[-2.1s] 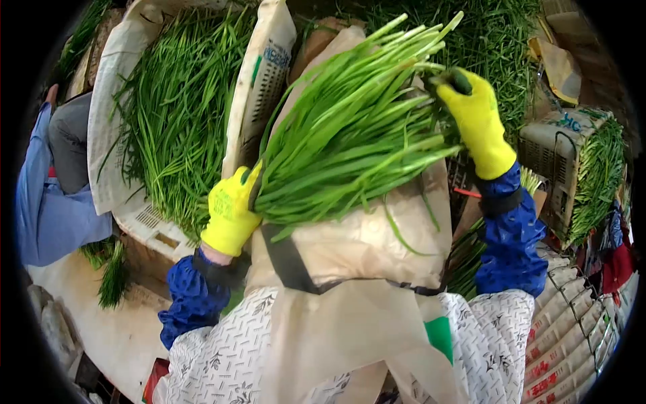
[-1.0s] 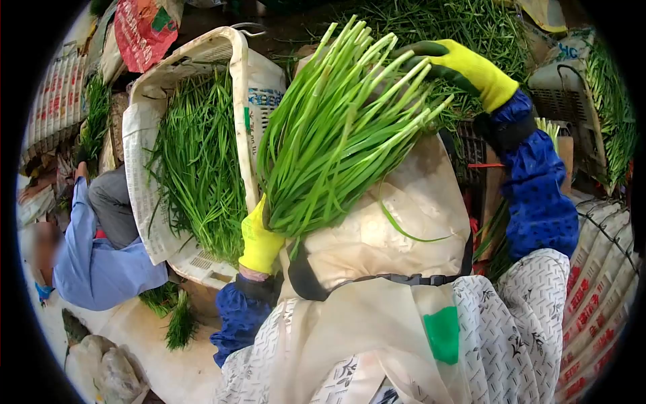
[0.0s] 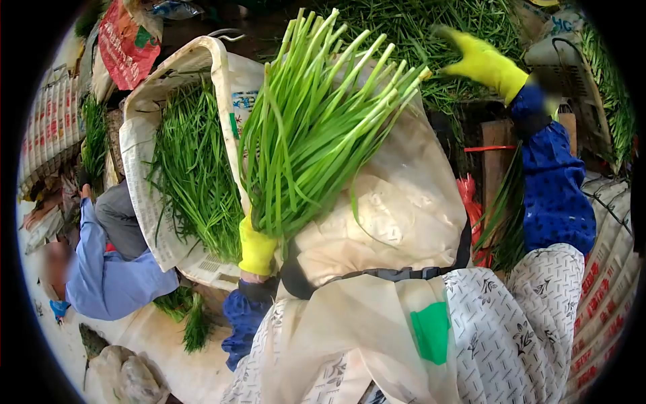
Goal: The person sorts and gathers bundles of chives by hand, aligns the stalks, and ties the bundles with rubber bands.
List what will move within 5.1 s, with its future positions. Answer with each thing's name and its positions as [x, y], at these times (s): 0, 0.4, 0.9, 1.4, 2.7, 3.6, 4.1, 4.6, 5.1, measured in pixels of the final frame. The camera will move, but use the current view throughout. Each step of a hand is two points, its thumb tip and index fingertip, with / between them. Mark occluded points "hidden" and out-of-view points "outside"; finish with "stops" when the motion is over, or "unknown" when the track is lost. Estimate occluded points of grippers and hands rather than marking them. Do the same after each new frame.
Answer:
bunch of green chives: [313, 129] [312, 129] [313, 129] [310, 138] [308, 145] [306, 138] [315, 134] [317, 140] [320, 144]
left hand: [272, 221]/[273, 206] [277, 221]/[269, 203] [275, 221]/[268, 202] [275, 223]/[257, 198] [281, 220]/[256, 188] [282, 221]/[264, 191] [284, 224]/[266, 197] [283, 228]/[260, 197] [274, 219]/[254, 190]
right hand: [442, 63]/[437, 30] [426, 49]/[412, 49] [409, 35]/[398, 32] [338, 43]/[336, 52] [355, 71]/[355, 68] [287, 65]/[285, 57] outside [357, 63]/[348, 61] [372, 83]/[370, 89]

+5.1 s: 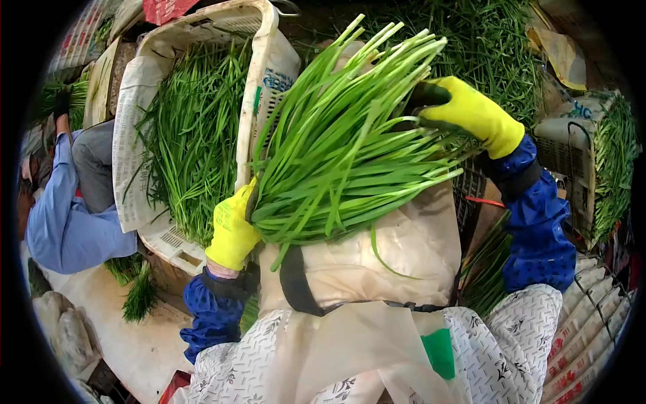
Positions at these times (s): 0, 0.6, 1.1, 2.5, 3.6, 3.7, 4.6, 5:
bunch of green chives: [343, 151] [342, 148] [343, 150] [341, 148] [348, 154] [347, 158] [341, 155] [360, 117]
single curved chive leaf: [382, 261] [382, 261] [382, 261] [382, 261] [382, 261] [382, 261] [382, 261] [371, 230]
left hand: [270, 214]/[259, 177] [262, 216]/[258, 174] [273, 209]/[262, 171] [248, 214]/[256, 174] [241, 208]/[250, 166] [252, 214]/[255, 168] [227, 200]/[236, 123] [218, 106]/[294, 9]
right hand: [426, 114]/[418, 118] [405, 91]/[400, 91] [446, 59]/[442, 36] [492, 68]/[488, 60] [529, 72]/[538, 63] [497, 99]/[500, 77] [482, 119]/[484, 82] [435, 252]/[409, 252]

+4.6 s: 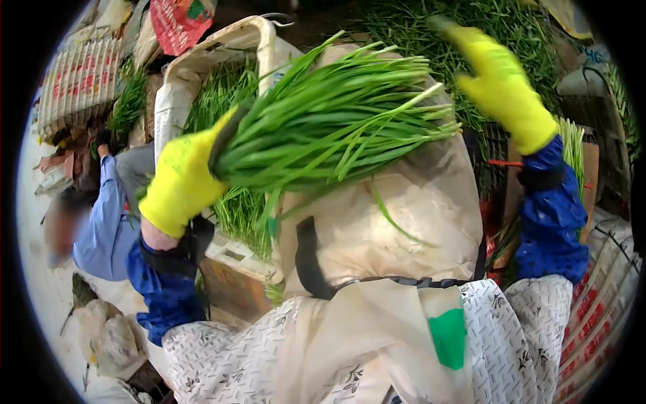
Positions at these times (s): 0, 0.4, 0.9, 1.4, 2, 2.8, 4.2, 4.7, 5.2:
bunch of green chives: [328, 121] [311, 78] [346, 5] [477, 7] [284, 143] [248, 152] [240, 151] [274, 132] [280, 136]
single curved chive leaf: [391, 219] [369, 187] hidden hidden hidden hidden hidden hidden hidden
left hand: [237, 170]/[236, 109] [211, 94]/[241, 23] [328, 49]/outside [259, 63]/[292, 27] [216, 170]/[241, 124] [209, 145]/[224, 95] [213, 136]/[223, 96] [243, 103]/[253, 76] [256, 108]/[257, 90]
right hand: [458, 62]/[442, 25] [411, 183]/[399, 197] outside [530, 30]/[466, 25] [323, 201]/[310, 127] [286, 104]/[292, 80] [212, 81]/[209, 78] [220, 30]/[206, 34] [206, 80]/[213, 77]

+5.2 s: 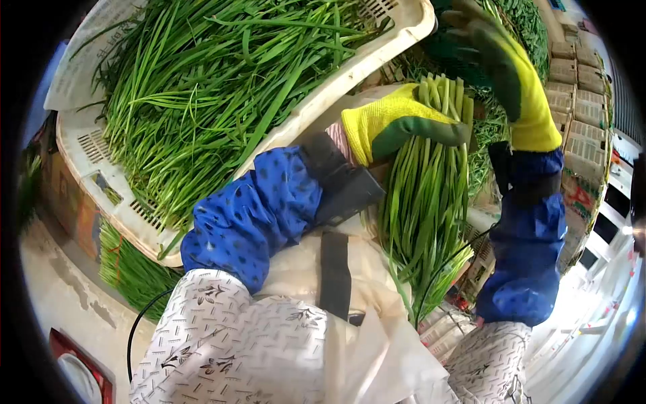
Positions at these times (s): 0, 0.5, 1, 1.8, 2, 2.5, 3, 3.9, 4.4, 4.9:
bunch of green chives: [429, 187] [437, 186] [451, 213] [466, 190] [456, 185] [453, 174] [467, 191] [459, 176] [453, 167] [453, 173]
left hand: [437, 135]/[452, 125] [459, 115]/[466, 111] [491, 131]/[495, 125] [425, 289]/[435, 283] [418, 284]/[426, 279] [418, 282]/[422, 275] [430, 292]/[441, 285] [411, 281]/[421, 277] [406, 278]/[419, 275] [411, 282]/[418, 276]
right hand: [456, 47]/[427, 28] [472, 159]/[466, 142] [459, 212]/[477, 175] [494, 251]/[503, 239] [499, 237]/[509, 224] [484, 205]/[482, 206] [484, 264]/[477, 248] [516, 218]/[523, 214] [492, 191]/[504, 181] [472, 190]/[482, 174]

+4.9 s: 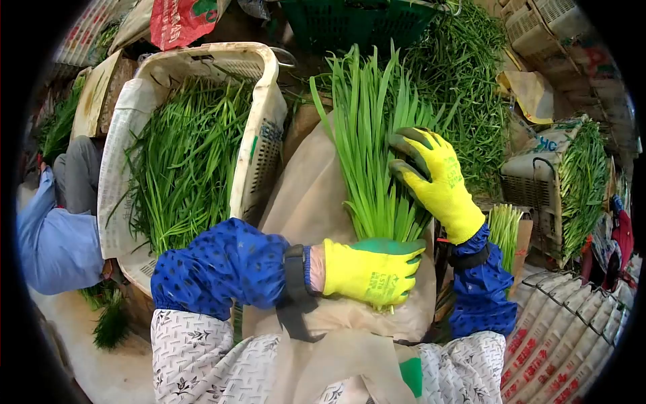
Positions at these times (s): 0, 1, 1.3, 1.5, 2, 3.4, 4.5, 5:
bunch of green chives: [378, 162] [381, 153] [376, 133] [347, 133] [342, 146] [339, 147] [343, 146] [348, 139]
left hand: [387, 295]/[396, 286] [383, 292]/[389, 284] [358, 269]/[368, 262] [316, 253]/[329, 250] [318, 289]/[331, 280] [326, 279]/[338, 270] [318, 282]/[332, 274] [318, 279]/[335, 270]
right hand: [396, 166]/[397, 141] [373, 59]/[384, 51] [402, 50]/[396, 52] [418, 74]/[409, 76] [437, 107]/[434, 94] [377, 50]/[375, 54] [409, 38]/[409, 34] [420, 15]/[401, 32]

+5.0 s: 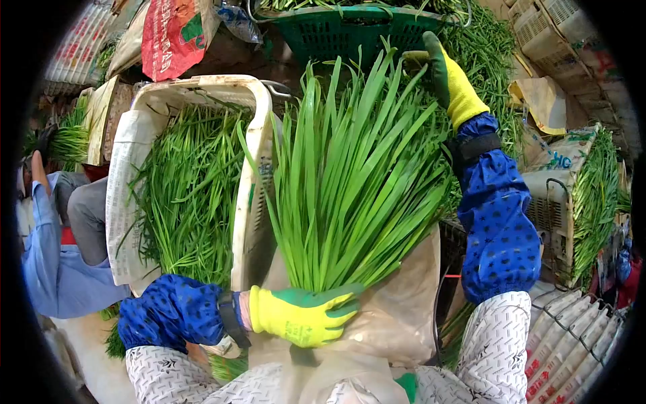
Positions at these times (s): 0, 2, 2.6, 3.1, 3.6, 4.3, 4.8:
bunch of green chives: [348, 187] hidden hidden [353, 190] [346, 190] [379, 94] [304, 223]
right hand: [426, 35]/[406, 53] [407, 61]/[398, 60] [419, 40]/[413, 33] [410, 53]/[398, 73] [438, 84]/[452, 76] [540, 218]/[549, 201] [523, 251]/[534, 235]

